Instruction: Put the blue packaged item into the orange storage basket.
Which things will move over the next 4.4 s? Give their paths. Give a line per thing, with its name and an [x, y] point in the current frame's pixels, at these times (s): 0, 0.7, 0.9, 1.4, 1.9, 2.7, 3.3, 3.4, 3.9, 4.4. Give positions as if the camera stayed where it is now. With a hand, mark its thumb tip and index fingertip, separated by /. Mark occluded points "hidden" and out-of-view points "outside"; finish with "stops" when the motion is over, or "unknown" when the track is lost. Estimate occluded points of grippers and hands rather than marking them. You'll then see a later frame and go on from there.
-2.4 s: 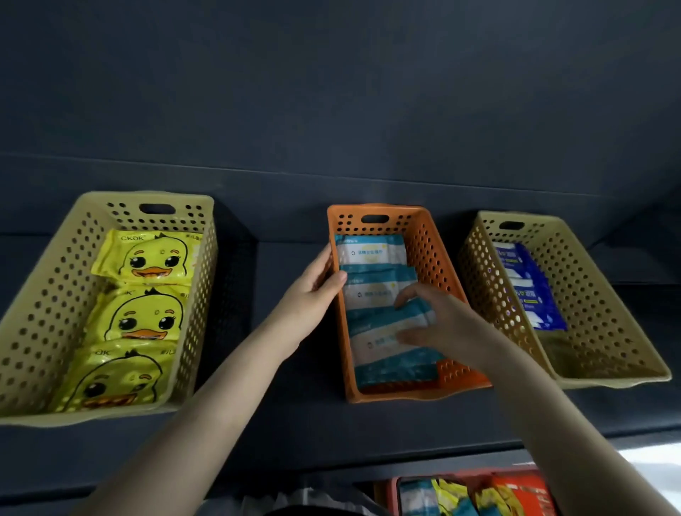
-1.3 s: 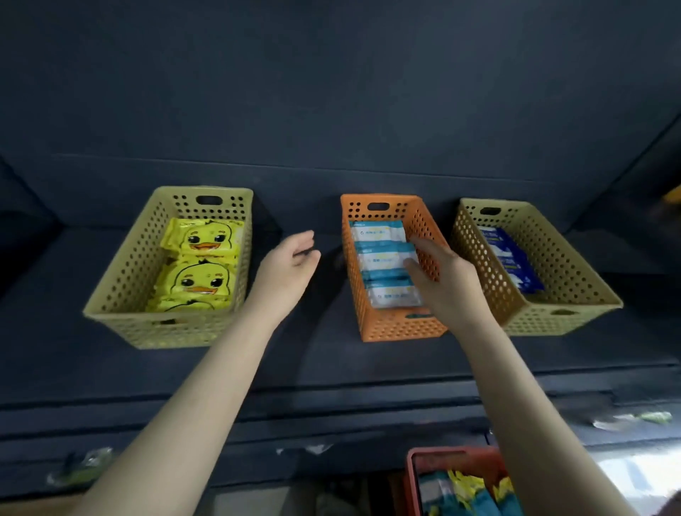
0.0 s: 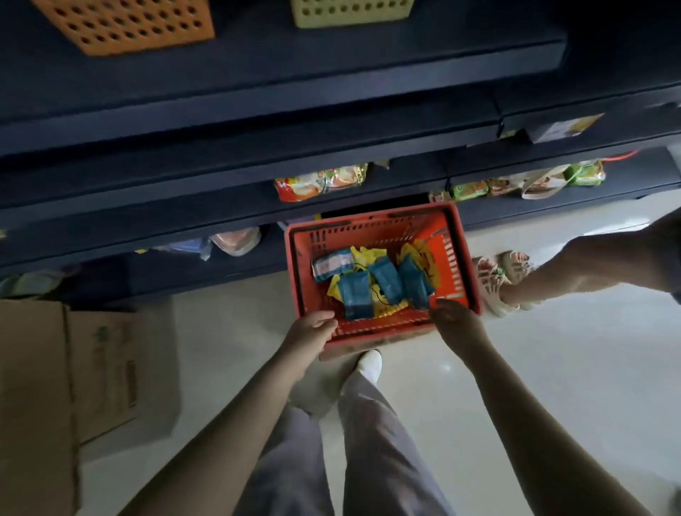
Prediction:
blue and white wipes pack: [356, 295] [355, 294] [356, 294] [351, 266] [209, 270] outside outside outside outside outside
blue and white wipes pack: [387, 279] [381, 280] [382, 285] [414, 260] [357, 221] outside outside outside outside outside
left hand: [334, 319]/[335, 313] [353, 294]/[343, 295] [353, 294]/[348, 294] [345, 263]/[346, 259] [204, 238]/[235, 231] outside outside outside outside outside
right hand: [432, 314]/[432, 311] [377, 281]/[388, 268] [374, 281]/[388, 272] [404, 247]/[408, 242] [325, 188]/[322, 188] outside outside outside outside outside

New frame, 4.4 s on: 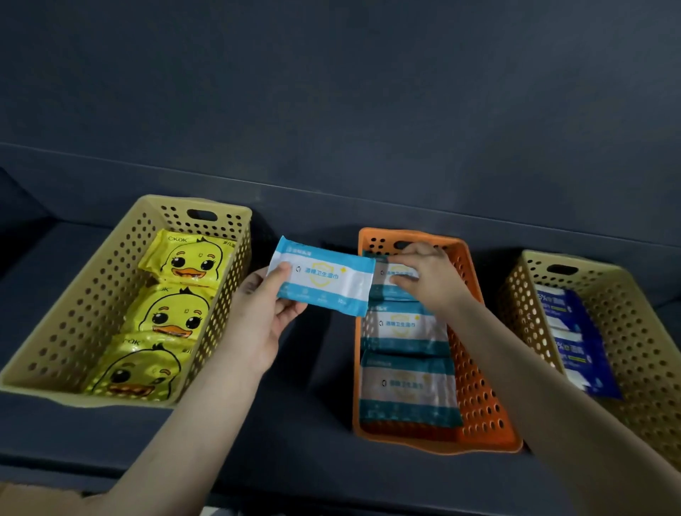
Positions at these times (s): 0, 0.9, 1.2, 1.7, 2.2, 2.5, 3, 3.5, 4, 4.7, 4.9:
blue and white wipes pack: [321, 276] [398, 321] stops
left hand: [287, 265]/[289, 265] [366, 278]/[366, 257] [365, 275]/[368, 257] [334, 311]/[321, 278] outside outside outside outside outside outside outside
right hand: [393, 277]/[388, 258] [415, 312]/[413, 292] [405, 322]/[407, 294] [427, 322]/[434, 290] outside outside outside outside outside outside outside

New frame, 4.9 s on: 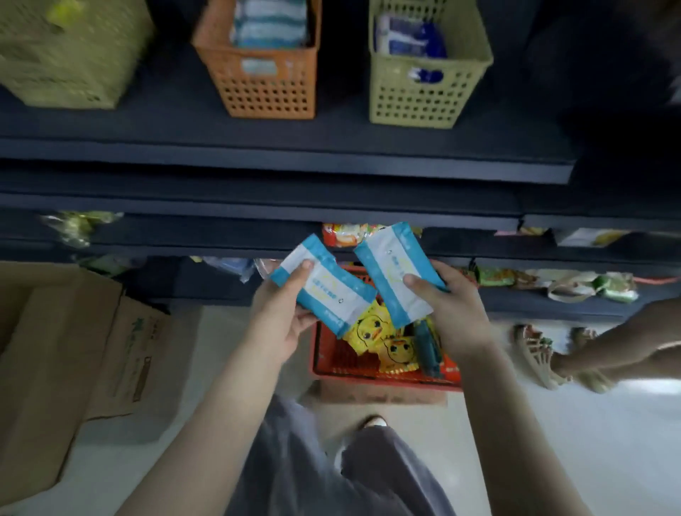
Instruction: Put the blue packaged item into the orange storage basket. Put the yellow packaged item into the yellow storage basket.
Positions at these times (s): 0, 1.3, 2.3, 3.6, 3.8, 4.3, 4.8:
blue and white wipes pack: [323, 285] [156, 21] outside [270, 12] [269, 13] [271, 7] [271, 7]
blue and white wipes pack: [401, 273] outside [251, 49] stops
left hand: [310, 264]/[310, 261] [145, 6]/[151, 10] outside outside outside outside [105, 183]/[127, 166]
right hand: [403, 276]/[407, 262] outside outside [273, 11]/outside [274, 13]/outside outside [195, 210]/[222, 191]

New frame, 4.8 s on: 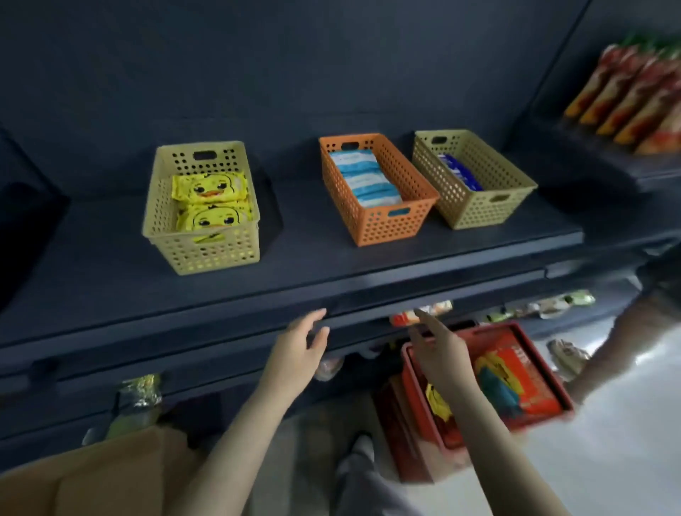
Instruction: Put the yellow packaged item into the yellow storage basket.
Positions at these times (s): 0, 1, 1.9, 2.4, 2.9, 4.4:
yellow duck wipes pack: [437, 401] [437, 401] [436, 399] [443, 384] [482, 353] [106, 187]
yellow duck wipes pack: hidden [500, 390] [470, 403] [472, 392] [544, 343] [228, 166]
left hand: [326, 329]/[327, 309] [470, 389]/[462, 385] [435, 382]/[431, 385] [441, 365]/[434, 366] [486, 341]/[478, 343] [100, 183]/[93, 179]
right hand: [413, 330]/[417, 309] [530, 401]/[524, 397] [471, 395]/[485, 410] [471, 384]/[471, 395] [550, 342]/[534, 339] [228, 157]/[226, 151]

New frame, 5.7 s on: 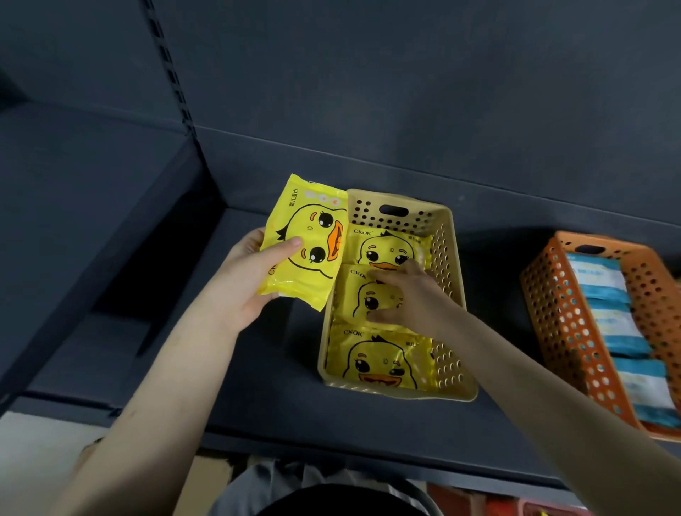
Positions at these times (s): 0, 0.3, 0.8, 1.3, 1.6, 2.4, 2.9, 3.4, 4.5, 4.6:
yellow duck wipes pack: [306, 241] [305, 237] [402, 291] [385, 348] [378, 356] [392, 352] stops
left hand: [301, 241]/[298, 230] [286, 218]/[295, 221] [360, 221]/[367, 219] [375, 226]/[364, 194] [365, 227]/[363, 196] [364, 218]/[367, 199] [362, 217]/[367, 200] [366, 219]/[368, 200] outside outside
right hand: [366, 318]/[368, 267] [368, 300]/[374, 255] [424, 263]/[420, 244] [392, 335]/[386, 302] [368, 342]/[364, 310] [355, 309]/[356, 271] [356, 307]/[363, 267] [362, 304]/[382, 261] outside outside

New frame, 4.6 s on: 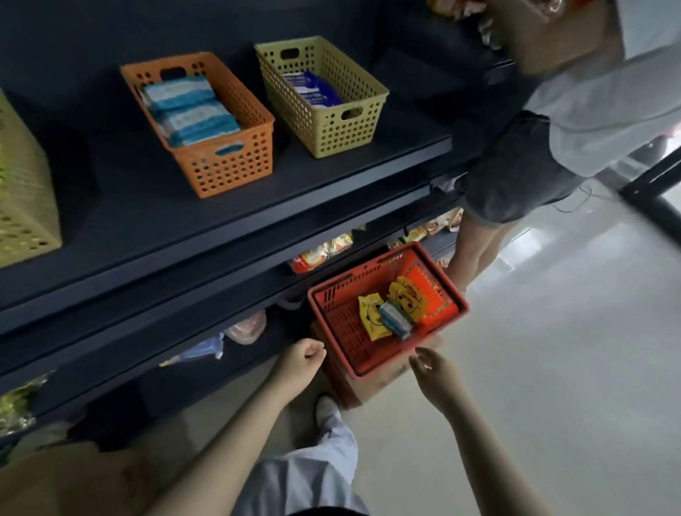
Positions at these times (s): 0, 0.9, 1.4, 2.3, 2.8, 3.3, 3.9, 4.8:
yellow duck wipes pack: [372, 316] [372, 316] [374, 314] [372, 287] [300, 298] outside outside outside
yellow duck wipes pack: [403, 299] [403, 299] [402, 302] [420, 250] [349, 232] [140, 219] outside outside
left hand: [323, 352]/[324, 349] [374, 307]/[369, 313] [368, 307]/[363, 312] [361, 285]/[362, 287] [258, 310]/[271, 299] outside outside outside
right hand: [412, 359]/[412, 353] [411, 290]/[411, 287] [405, 296]/[405, 292] [433, 238]/[420, 239] [358, 220]/[349, 216] [94, 174]/[114, 175] outside outside

